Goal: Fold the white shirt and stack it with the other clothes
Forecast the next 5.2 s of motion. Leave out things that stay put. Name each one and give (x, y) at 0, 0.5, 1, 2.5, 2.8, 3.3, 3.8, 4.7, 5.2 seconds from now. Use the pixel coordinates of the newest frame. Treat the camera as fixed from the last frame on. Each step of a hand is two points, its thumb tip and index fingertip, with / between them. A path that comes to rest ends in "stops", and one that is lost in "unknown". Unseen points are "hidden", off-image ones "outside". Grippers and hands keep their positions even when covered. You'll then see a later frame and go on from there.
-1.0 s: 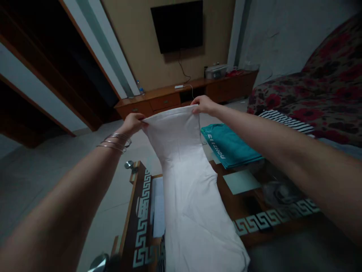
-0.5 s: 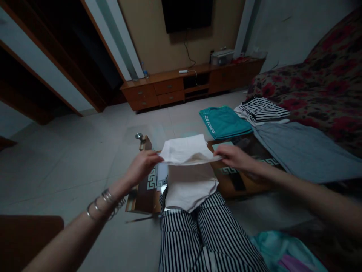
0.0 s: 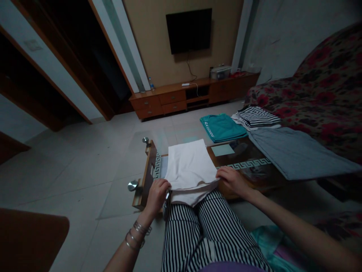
white shirt: (191, 168) (192, 175) (192, 178) (192, 173) (192, 175) (192, 180) stops
left hand: (168, 187)/(171, 189) (166, 209)/(173, 209) (164, 159)/(165, 159) (178, 174)/(178, 168) (174, 174)/(176, 173) (166, 148)/(166, 150) stops
right hand: (222, 178)/(218, 179) (227, 200)/(226, 201) (209, 148)/(208, 149) (209, 199)/(203, 194) (212, 194)/(212, 198) (204, 140)/(203, 141) (201, 140)/(200, 140) (202, 139)/(200, 139) (199, 140)/(198, 141)

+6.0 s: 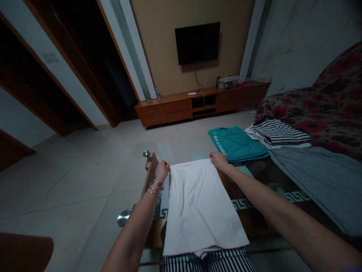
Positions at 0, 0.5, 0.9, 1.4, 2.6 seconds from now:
white shirt: (201, 208) (200, 207) (199, 205) (198, 204) (198, 197)
right hand: (213, 157)/(212, 158) (214, 160)/(214, 162) (214, 158)/(215, 160) (210, 155)/(209, 156) (210, 196)/(207, 187)

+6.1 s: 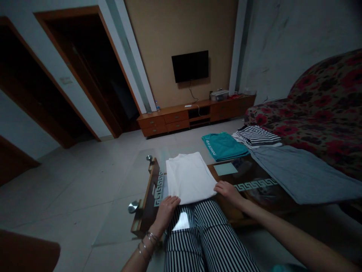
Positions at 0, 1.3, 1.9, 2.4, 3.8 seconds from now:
white shirt: (189, 178) (197, 209) (198, 209) (196, 209) (195, 208)
left hand: (176, 205)/(182, 202) (178, 254)/(185, 246) (180, 250)/(185, 241) (175, 246)/(176, 237) (168, 239)/(170, 231)
right hand: (217, 192)/(215, 193) (171, 177)/(174, 175) (174, 175)/(175, 175) (175, 172)/(171, 172) (179, 179)/(176, 174)

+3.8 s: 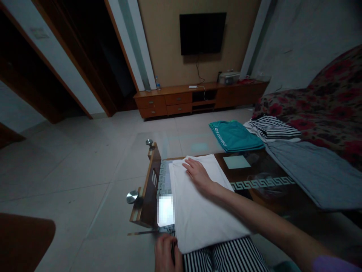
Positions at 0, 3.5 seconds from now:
white shirt: (205, 204) (345, 157)
left hand: (174, 238)/(176, 228) (324, 108)/(325, 106)
right hand: (187, 169)/(182, 163) outside

